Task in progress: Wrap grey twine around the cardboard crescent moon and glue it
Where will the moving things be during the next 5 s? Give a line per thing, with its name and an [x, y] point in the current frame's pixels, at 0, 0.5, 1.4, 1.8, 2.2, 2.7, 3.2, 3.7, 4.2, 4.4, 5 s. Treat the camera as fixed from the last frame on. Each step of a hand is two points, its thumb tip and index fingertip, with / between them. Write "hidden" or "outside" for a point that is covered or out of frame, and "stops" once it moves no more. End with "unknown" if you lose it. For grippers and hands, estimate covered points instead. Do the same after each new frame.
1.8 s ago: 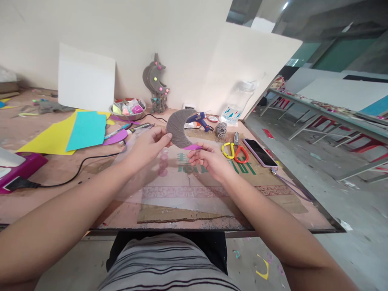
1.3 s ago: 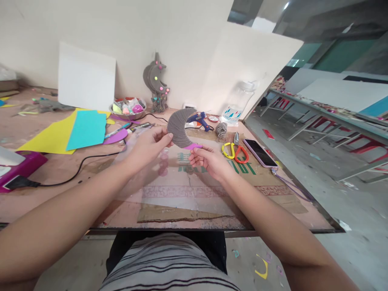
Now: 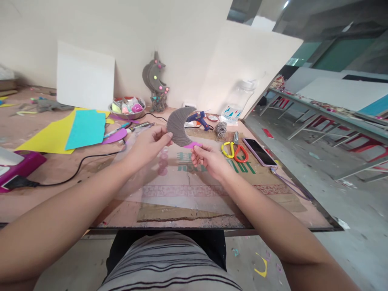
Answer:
twine-wrapped cardboard crescent moon: [175, 126] [174, 126] [169, 122] [163, 120] [159, 117] [148, 109] [137, 102] [149, 110] [156, 112] [169, 122] [175, 132]
loose strand of grey twine: [193, 163] [193, 164] [196, 154] [202, 138] [209, 137] [210, 143] [194, 148] [197, 148] [193, 148] [189, 151] [189, 149]
left hand: [172, 134]/[170, 141] [171, 133]/[168, 140] [167, 129]/[165, 137] [160, 123]/[160, 130] [156, 122]/[156, 130] [144, 116]/[146, 119] [132, 109]/[136, 112] [144, 115]/[146, 117] [150, 117]/[153, 121] [163, 123]/[164, 130] [170, 132]/[170, 138]
right hand: [193, 147]/[194, 153] [191, 152]/[195, 151] [201, 142]/[200, 150] [224, 129]/[222, 134] [248, 117]/[240, 128] [270, 128]/[267, 131] [231, 126]/[230, 126] [218, 134]/[217, 137] [204, 142]/[203, 133] [196, 148]/[192, 134] [190, 150]/[191, 153]

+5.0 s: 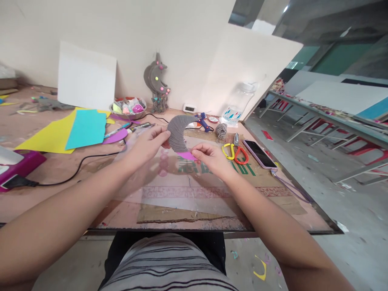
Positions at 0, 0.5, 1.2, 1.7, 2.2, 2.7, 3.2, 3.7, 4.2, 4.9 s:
twine-wrapped cardboard crescent moon: [176, 133] [180, 138] [179, 139] [180, 141] [180, 141] [179, 139] [181, 141] [177, 136] stops
left hand: [171, 133]/[171, 139] [174, 137]/[171, 147] [178, 139]/[171, 150] [179, 140]/[172, 151] [179, 141]/[171, 151] [178, 139]/[170, 150] [179, 141]/[172, 152] [176, 136]/[172, 146] [177, 138]/[172, 148] [178, 139]/[173, 149]

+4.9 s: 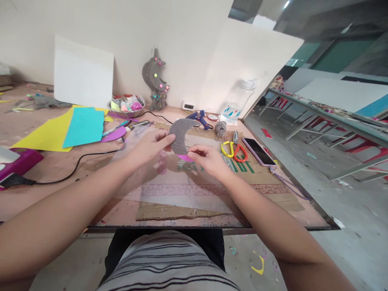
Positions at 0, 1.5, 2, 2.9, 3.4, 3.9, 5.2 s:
left hand: [177, 136]/[171, 147] [182, 149]/[175, 156] [181, 152]/[177, 156] [178, 150]/[178, 154] [183, 150]/[178, 152] [181, 150]/[179, 154] [177, 153]/[179, 157]
right hand: [187, 154]/[187, 155] [187, 151]/[188, 156] [188, 151]/[188, 157] [187, 152]/[188, 157] [184, 156]/[185, 161] stops

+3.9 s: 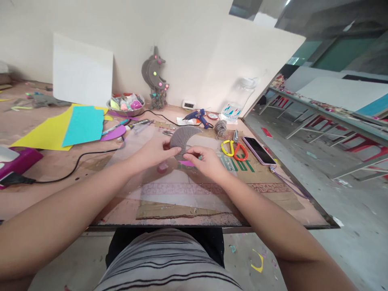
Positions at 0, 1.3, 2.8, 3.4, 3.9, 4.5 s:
left hand: [181, 148]/[179, 153] [177, 152]/[179, 156] [181, 151]/[178, 153] [180, 154]/[178, 158] [177, 156]/[179, 158] [182, 146]/[177, 155]

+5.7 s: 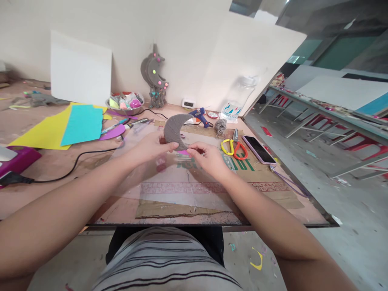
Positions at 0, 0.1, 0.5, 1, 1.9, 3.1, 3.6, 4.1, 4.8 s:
left hand: [181, 145]/[176, 147] [180, 144]/[173, 148] [181, 144]/[173, 149] [183, 148]/[178, 153] [181, 147]/[175, 154] [178, 145]/[176, 149] [180, 148]/[179, 148] [175, 151]/[178, 151] [176, 149]/[176, 152]

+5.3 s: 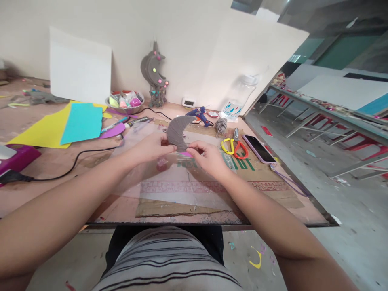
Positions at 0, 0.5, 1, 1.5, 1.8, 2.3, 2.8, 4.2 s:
twine-wrapped cardboard crescent moon: [175, 132] [175, 131] [170, 128] [168, 121] [167, 122] [166, 121] [165, 121] [162, 118]
blue hot glue gun: [199, 113] [199, 113] [199, 113] [199, 113] [199, 113] [199, 113] [197, 115] [200, 133]
left hand: [177, 149]/[177, 152] [178, 148]/[177, 152] [182, 139]/[171, 147] [177, 135]/[172, 140] [177, 134]/[173, 140] [173, 130]/[168, 136] [172, 130]/[167, 137] [171, 127]/[166, 133]
right hand: [188, 150]/[186, 151] [187, 150]/[186, 151] [192, 146]/[191, 148] [189, 149]/[188, 150] [187, 151]/[185, 152] [205, 127]/[206, 120] [197, 120]/[199, 118] [196, 137]/[199, 136]

